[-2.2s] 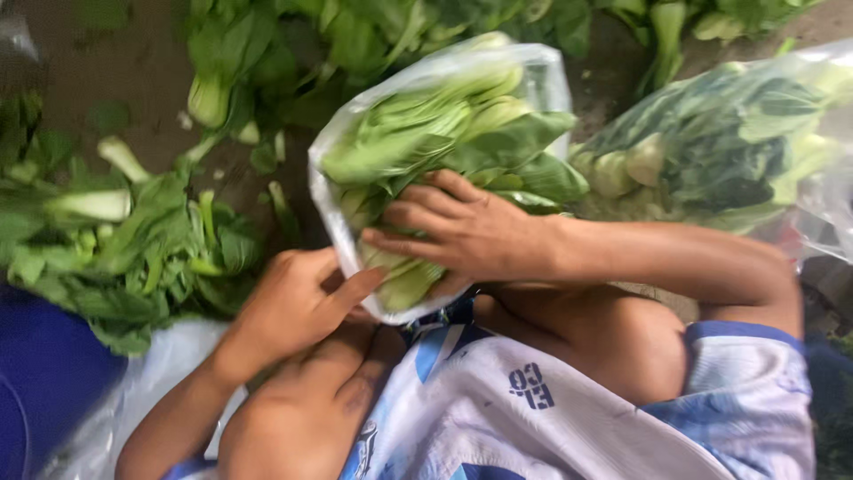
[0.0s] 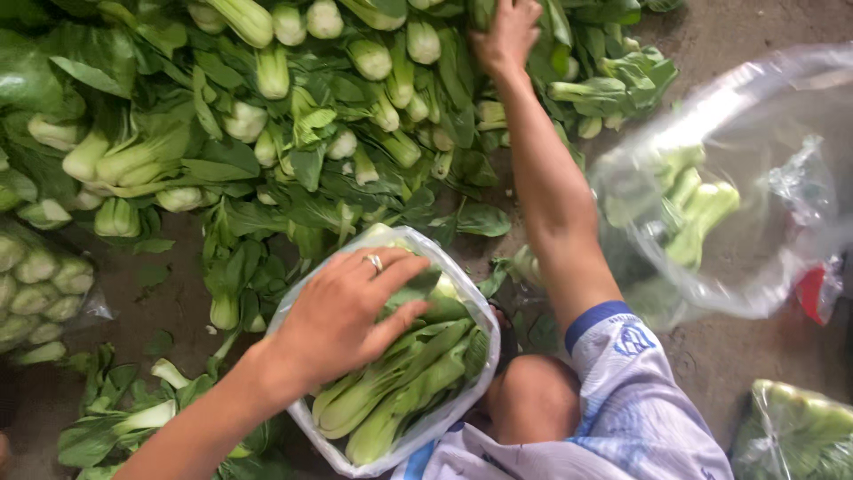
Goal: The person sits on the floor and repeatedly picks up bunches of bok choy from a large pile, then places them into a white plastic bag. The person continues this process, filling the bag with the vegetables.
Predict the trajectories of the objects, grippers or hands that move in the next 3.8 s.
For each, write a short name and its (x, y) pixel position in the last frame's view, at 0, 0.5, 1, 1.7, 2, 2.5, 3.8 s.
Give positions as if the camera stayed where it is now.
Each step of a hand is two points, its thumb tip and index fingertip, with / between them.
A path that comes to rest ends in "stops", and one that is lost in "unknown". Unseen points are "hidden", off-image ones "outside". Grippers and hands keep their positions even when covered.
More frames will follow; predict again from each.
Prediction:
white plastic bag of bok choy: (386, 353) (386, 353) (386, 353) (386, 353) (386, 353) (386, 353) (371, 329)
bok choy head: hidden (373, 137) (260, 183) (252, 231) (254, 249) (271, 253) (333, 361)
large bok choy head: hidden hidden hidden (305, 145) (274, 151) (284, 150) (301, 341)
left hand: (419, 310)/(421, 263) (393, 174)/(365, 104) (328, 189)/(264, 155) (336, 251)/(220, 109) (324, 258)/(188, 139) (349, 274)/(252, 171) (293, 268)/(290, 292)

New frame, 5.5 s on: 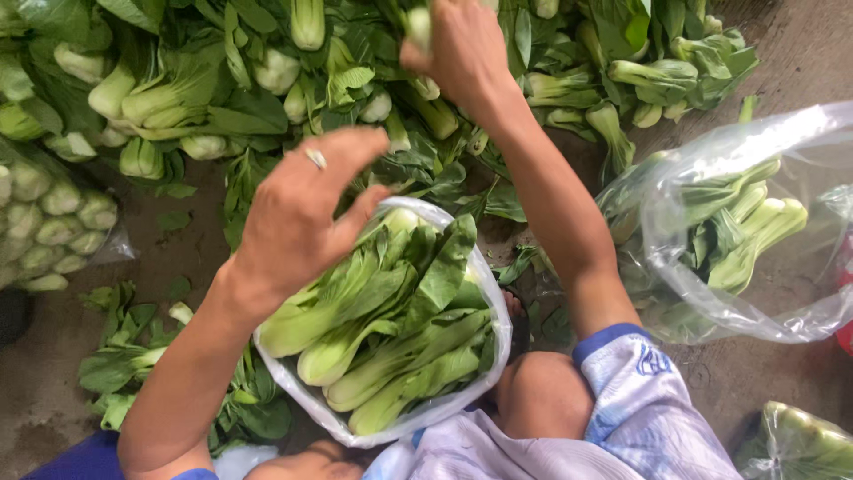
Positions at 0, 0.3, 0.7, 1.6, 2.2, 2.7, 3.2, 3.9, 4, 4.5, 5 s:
bok choy head: (421, 27) (364, 126) (282, 122) (280, 144) (388, 179) (312, 134) (346, 144) (351, 113) (359, 124) (330, 123) (407, 197)
bunch of small bok choy: hidden hidden (438, 70) (439, 27) (463, 132) (397, 116) (423, 126) (467, 90) (463, 83) (477, 73) (479, 148)
left hand: (391, 196)/(380, 137) (398, 163)/(348, 72) (308, 153)/(264, 78) (335, 167)/(272, 90) (450, 207)/(418, 109) (398, 161)/(366, 73) (430, 186)/(393, 63) (418, 138)/(384, 86) (425, 156)/(397, 75) (420, 174)/(360, 30) (434, 313)/(381, 66)
right hand: (403, 42)/(430, 15) (417, 85)/(418, 88) (431, 85)/(467, 23) (433, 57)/outside (428, 168)/(456, 71) (615, 174)/outside (578, 38)/(497, 2) (432, 145)/(471, 34) (431, 127)/(464, 38) (425, 134)/outside (429, 255)/(466, 59)

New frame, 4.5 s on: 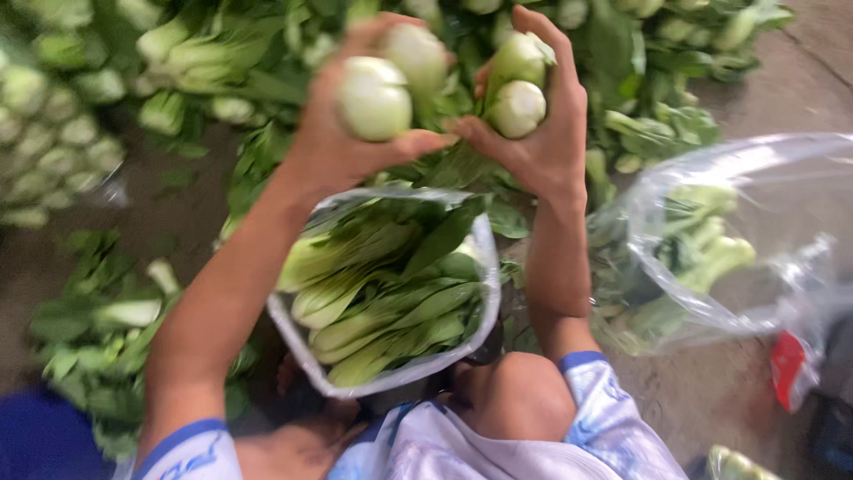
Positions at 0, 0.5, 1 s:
bok choy head: (373, 99) (432, 161) (476, 143)
bunch of small bok choy: (500, 80) (499, 127) (524, 121)
left hand: (439, 155)/(413, 31) (447, 246)/(430, 56) (470, 149)/(472, 46)
right hand: (447, 128)/(517, 21) (439, 219)/(494, 67) (456, 207)/(515, 83)

